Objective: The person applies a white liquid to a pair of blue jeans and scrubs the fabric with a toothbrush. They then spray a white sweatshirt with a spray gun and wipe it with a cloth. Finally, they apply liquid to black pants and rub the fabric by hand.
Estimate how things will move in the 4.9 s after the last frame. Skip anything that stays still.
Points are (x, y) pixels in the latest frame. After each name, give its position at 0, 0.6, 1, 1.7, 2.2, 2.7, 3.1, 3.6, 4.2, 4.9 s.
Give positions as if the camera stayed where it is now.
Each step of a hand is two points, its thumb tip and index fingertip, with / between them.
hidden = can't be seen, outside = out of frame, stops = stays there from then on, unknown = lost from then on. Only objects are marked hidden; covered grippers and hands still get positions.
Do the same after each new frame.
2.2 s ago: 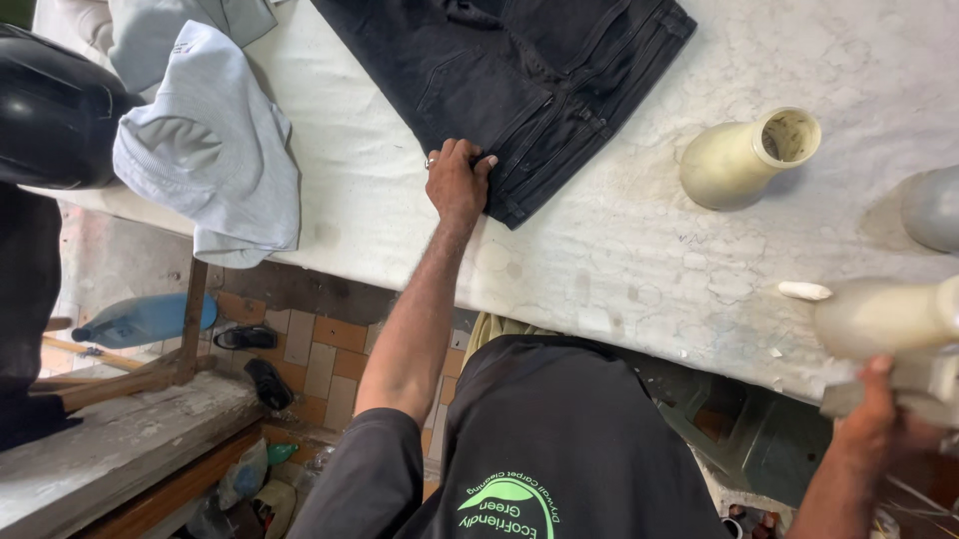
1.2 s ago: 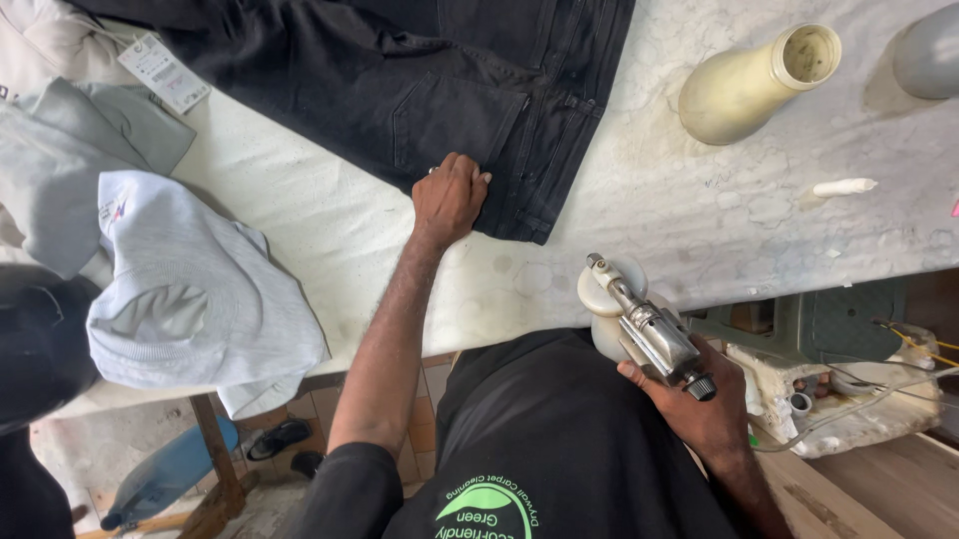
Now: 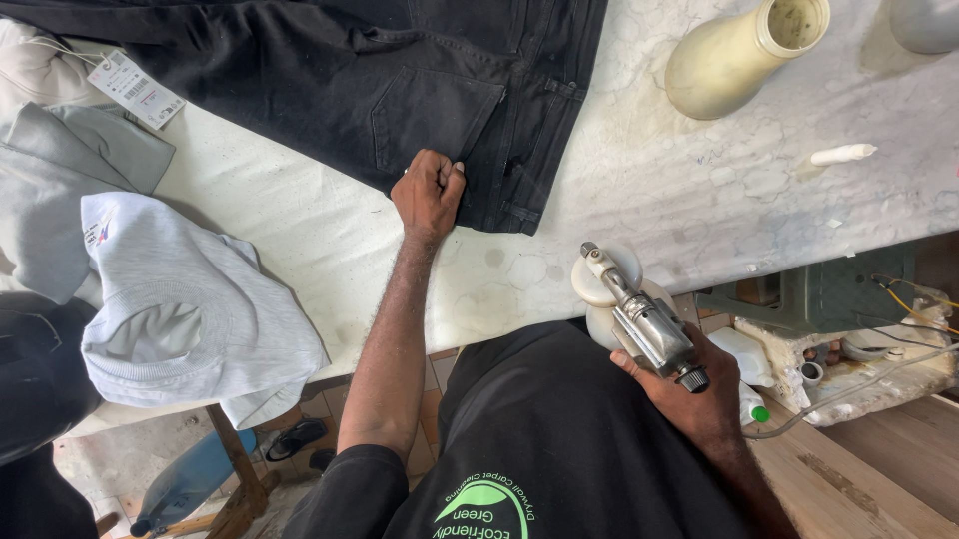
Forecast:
spray gun with plastic bottle: (631, 311) (629, 311) (629, 312) (627, 311) (882, 323) outside outside outside (949, 100) (945, 99)
left hand: (454, 164)/(443, 180) (455, 165)/(444, 181) (454, 164)/(443, 181) (452, 164)/(443, 180) (543, 194)/(509, 146) (532, 211)/(507, 176) (534, 189)/(520, 155) (549, 123)/(515, 76) (602, 160)/(588, 113) (520, 259)/(506, 211)
right hand: (617, 361)/(658, 335) (617, 361)/(656, 336) (615, 362)/(654, 334) (618, 362)/(653, 334) (796, 351)/(819, 351) (918, 216)/outside (921, 147)/outside (893, 217)/outside (951, 123)/outside (503, 253)/(491, 192)

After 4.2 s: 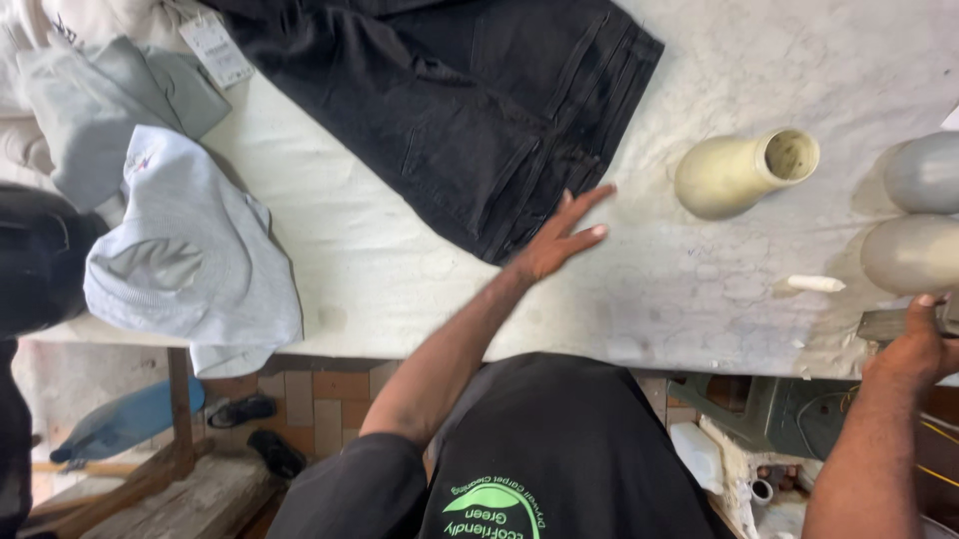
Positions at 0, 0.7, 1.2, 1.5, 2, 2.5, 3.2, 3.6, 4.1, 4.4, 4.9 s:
spray gun with plastic bottle: (922, 269) (893, 266) stops
left hand: (607, 233)/(606, 188) (511, 299)/(510, 253) (510, 291)/(511, 266) (506, 286)/(512, 264) (524, 245)/(525, 223) (522, 246)/(531, 205) (521, 242)/(521, 195) (517, 224)/(506, 189) (486, 207)/(490, 183) stops
right hand: (926, 290)/outside (497, 289)/(501, 232) (517, 267)/(530, 222) (514, 268)/(523, 229) (534, 241)/(580, 199) (533, 246)/(543, 216) (527, 246)/(538, 221) (527, 246)/(537, 219) (526, 251)/(534, 222) stops

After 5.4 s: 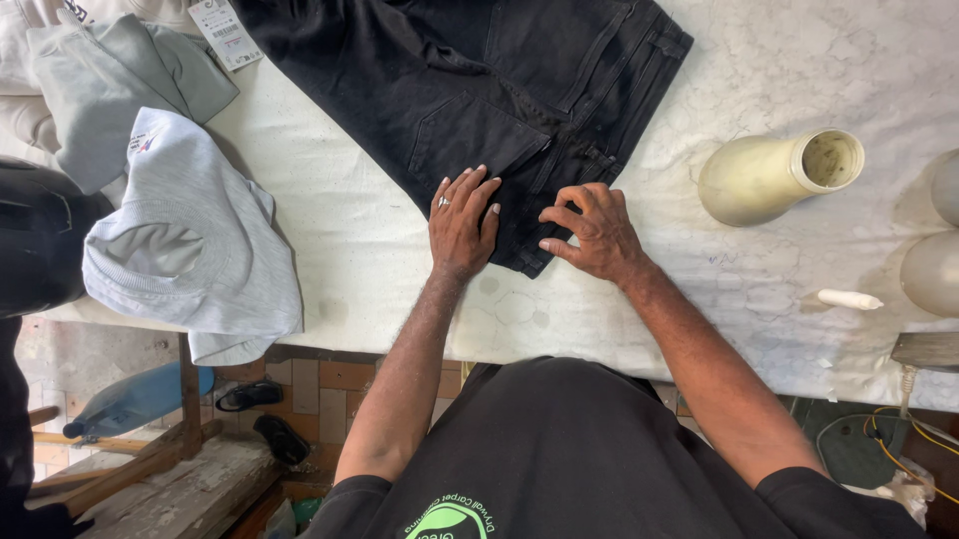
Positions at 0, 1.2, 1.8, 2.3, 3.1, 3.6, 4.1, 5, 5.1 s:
left hand: (493, 205)/(494, 179) (470, 200)/(482, 193) (479, 196)/(485, 187) (485, 189)/(486, 180) (526, 140)/(509, 149) (548, 186)/(535, 156) (565, 147)/(540, 123) (524, 212)/(524, 202) (529, 212)/(527, 204)
right hand: (540, 249)/(545, 221) (573, 218)/(604, 196) (570, 209)/(548, 198) (575, 205)/(557, 193) (569, 208)/(548, 198) (572, 214)/(551, 203) (570, 206)/(547, 189) (575, 212)/(551, 204) (576, 214)/(553, 206)

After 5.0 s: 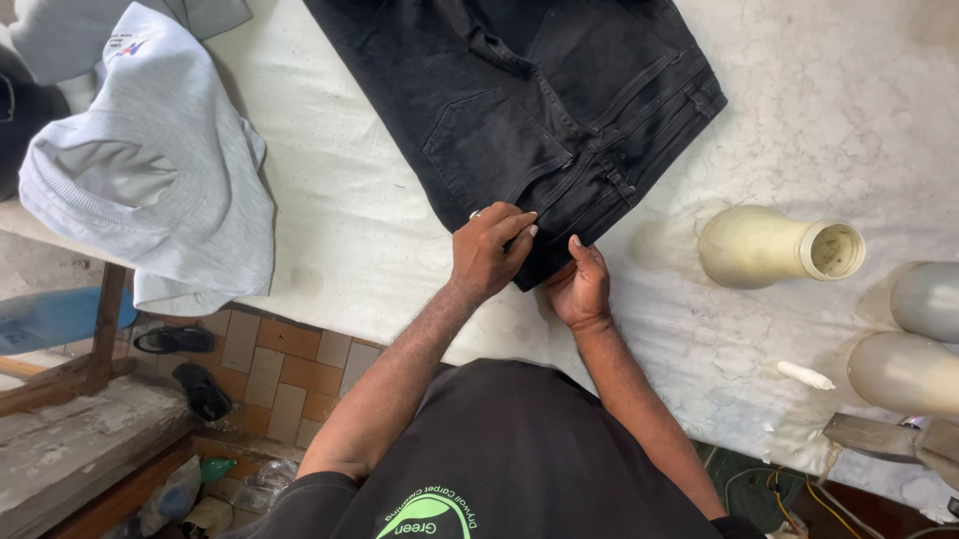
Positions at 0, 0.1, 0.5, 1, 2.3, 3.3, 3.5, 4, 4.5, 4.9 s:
black pants: (512, 93) (513, 92) (510, 94) (507, 90) (502, 65) (505, 77) (503, 74) (500, 69) stops
left hand: (528, 225)/(531, 215) (534, 226)/(533, 218) (526, 221)/(529, 220) (523, 221)/(523, 220) (536, 283)/(526, 243) (533, 284)/(522, 247) (536, 283)/(525, 246) (459, 231)/(445, 203) (477, 235)/(468, 206) (493, 243)/(488, 211)
right hand: (575, 236)/(553, 221) (576, 239)/(554, 224) (569, 239)/(547, 224) (567, 238)/(545, 222) (624, 168)/(626, 140) (625, 168)/(625, 154) (634, 166)/(625, 150) (636, 210)/(618, 200) (537, 255)/(537, 231) (543, 239)/(550, 224)

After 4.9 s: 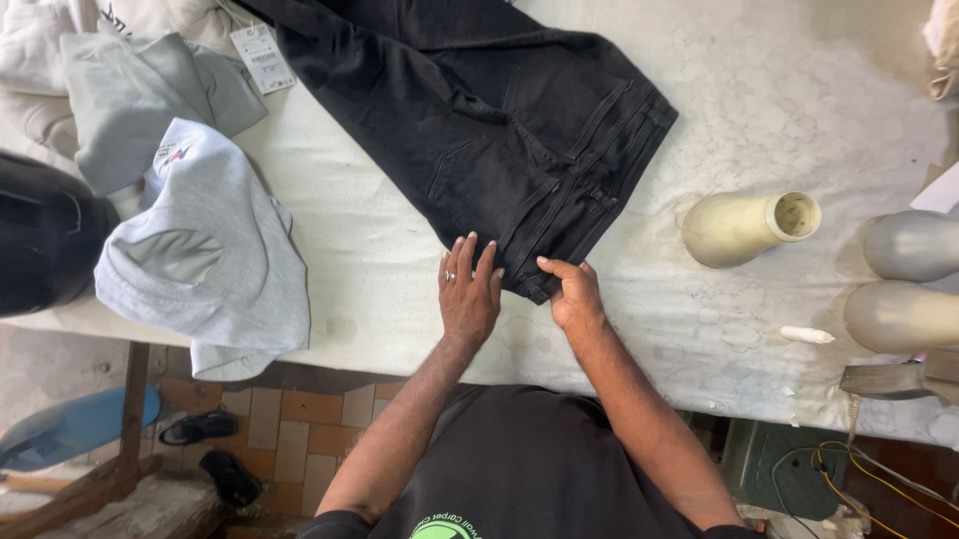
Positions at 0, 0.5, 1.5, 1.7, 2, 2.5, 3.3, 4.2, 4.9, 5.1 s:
black pants: (477, 117) (490, 111) (500, 131) stops
small white dropper bottle: (806, 334) (806, 334) (806, 334) (806, 334) (806, 334) (770, 340) (566, 271) (622, 285) (698, 288) (698, 288)
left hand: (499, 271)/(490, 243) (499, 281)/(492, 247) (477, 282)/(472, 255) (473, 275)/(469, 249) (460, 272)/(461, 244) (456, 264)/(453, 242) (491, 246)/(501, 227) (482, 239)/(493, 219) (514, 254)/(517, 232) (535, 269)/(534, 237)
right hand: (543, 259)/(547, 246) (554, 244)/(551, 239) (879, 486)/(884, 485) (952, 488)/(951, 486) (801, 391)/(829, 384) (732, 330)/(755, 320) (556, 277)/(568, 258) (615, 291)/(627, 277) (582, 289)/(585, 278) (537, 261)/(551, 231)

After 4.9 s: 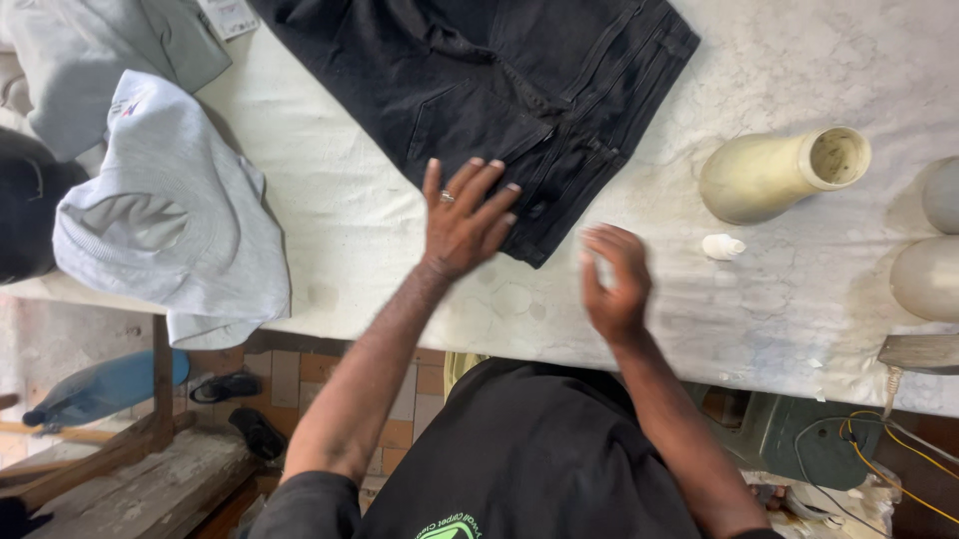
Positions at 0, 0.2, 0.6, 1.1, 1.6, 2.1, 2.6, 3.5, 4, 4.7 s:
left hand: (512, 213)/(515, 187) (536, 228)/(535, 193) (530, 210)/(529, 189) (516, 220)/(524, 206) stops
right hand: (586, 251)/(589, 238) (538, 219)/(554, 185) (549, 220)/(564, 184) (538, 179)/(571, 177) stops

